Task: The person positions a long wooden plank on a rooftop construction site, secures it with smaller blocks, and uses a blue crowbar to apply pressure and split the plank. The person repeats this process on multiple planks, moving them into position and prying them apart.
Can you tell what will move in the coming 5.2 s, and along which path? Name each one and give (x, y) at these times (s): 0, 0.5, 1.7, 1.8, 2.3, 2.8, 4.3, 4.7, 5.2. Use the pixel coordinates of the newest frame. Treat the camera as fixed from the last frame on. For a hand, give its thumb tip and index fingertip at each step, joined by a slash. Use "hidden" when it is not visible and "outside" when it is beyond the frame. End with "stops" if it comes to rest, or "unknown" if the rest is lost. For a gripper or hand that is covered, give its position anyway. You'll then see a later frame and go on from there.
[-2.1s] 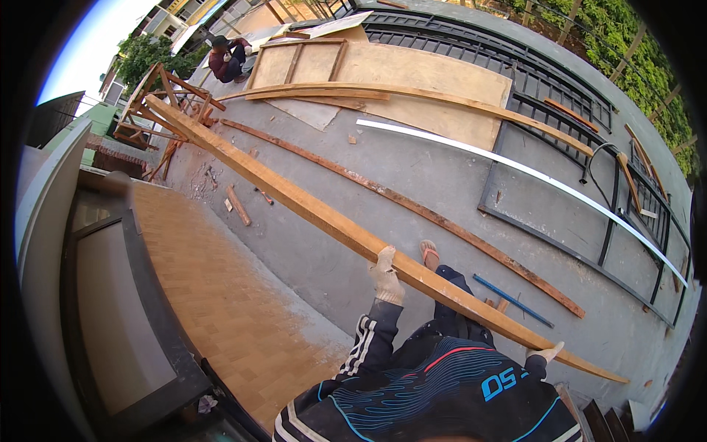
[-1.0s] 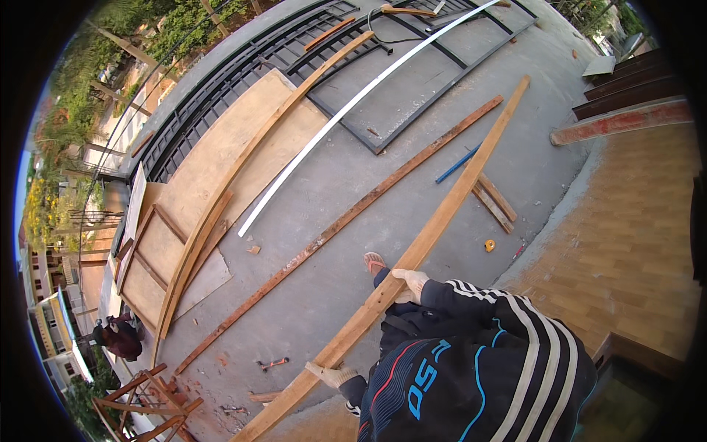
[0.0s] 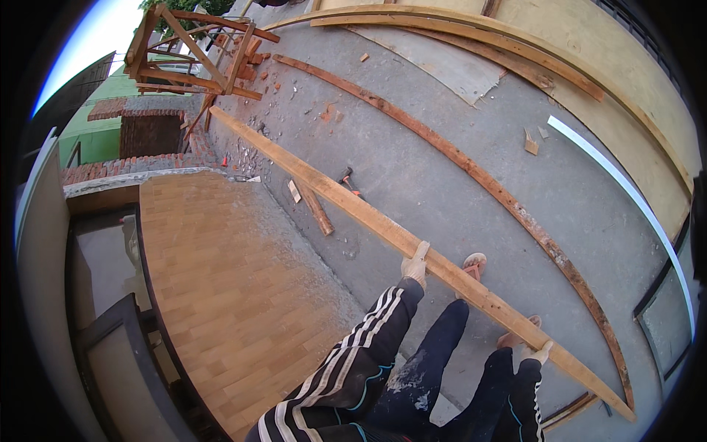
long light wooden plank: (398, 238) (455, 219) (597, 376) stops
left hand: (425, 244)/(421, 245) (440, 231)/(439, 227) (511, 348)/(507, 346) (537, 366)/(531, 365) (593, 356)/(593, 351) (631, 403)/(631, 394) (594, 389)/(598, 384) (598, 384)/(601, 379) (597, 383)/(602, 377)
right hand: (554, 343)/(545, 337) (546, 287)/(539, 285) outside/(454, 441) outside outside outside (588, 407)/(591, 404) (589, 408)/(592, 406) (600, 401)/(603, 400)

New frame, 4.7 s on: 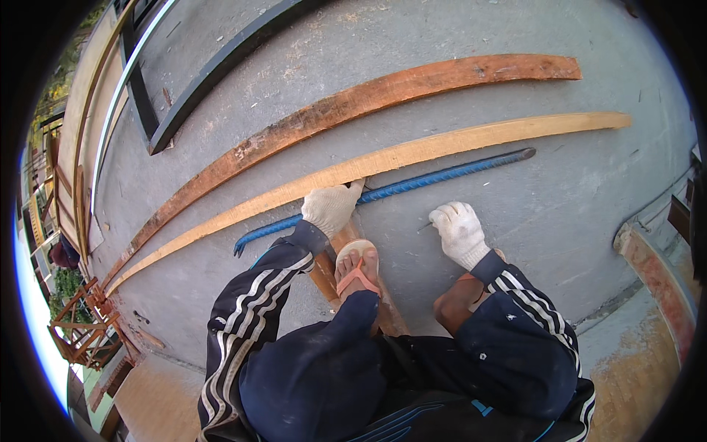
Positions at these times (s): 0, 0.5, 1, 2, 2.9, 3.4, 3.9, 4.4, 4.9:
long light wooden plank: (245, 210) (245, 210) (245, 210) (209, 227) (227, 180) (284, 140) stops
bunch of metal nails: (425, 227) hidden hidden hidden (355, 177) (350, 171) (344, 165) (343, 136) (518, 156)
left hand: (350, 198)/(355, 181) (352, 198)/(354, 178) (349, 194)/(353, 179) (341, 179)/(333, 157) (304, 156)/(293, 135) (326, 210)/(323, 199) (337, 207)/(323, 198) (334, 208)/(322, 195) (364, 183)/(358, 165)
right hand: (439, 226)/(433, 218) (431, 190)/(428, 183) (420, 180)/(420, 175) (414, 167)/(417, 160) (357, 182)/(368, 178) (349, 182)/(353, 180) (353, 177)/(359, 174) (353, 144)/(363, 142) (515, 160)/(505, 155)

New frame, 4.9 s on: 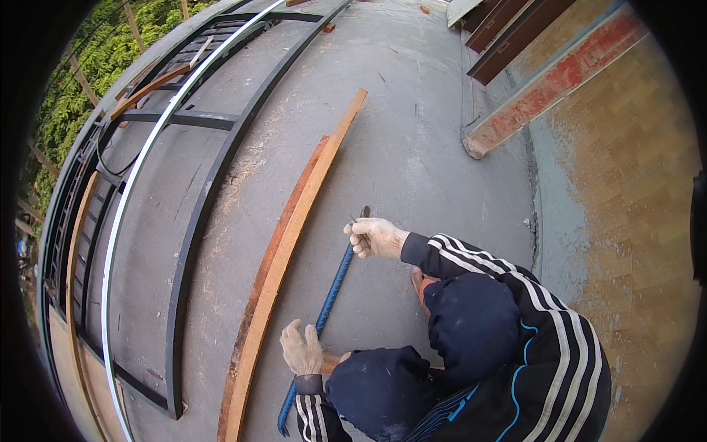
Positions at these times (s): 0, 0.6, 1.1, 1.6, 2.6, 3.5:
bunch of metal nails: (353, 224) (440, 164) (422, 175) (410, 145) hidden (377, 165)
left hand: (309, 328)/(297, 323) (323, 260)/(315, 254) (371, 199)/(362, 200) (367, 201)/(364, 204) (372, 171)/(377, 168) (352, 172)/(356, 160)
right hand: (355, 227)/(349, 232) (434, 169)/(437, 168) (422, 176)/(425, 176) (412, 150)/(411, 154) (417, 116)/(419, 117) (385, 137)/(384, 139)

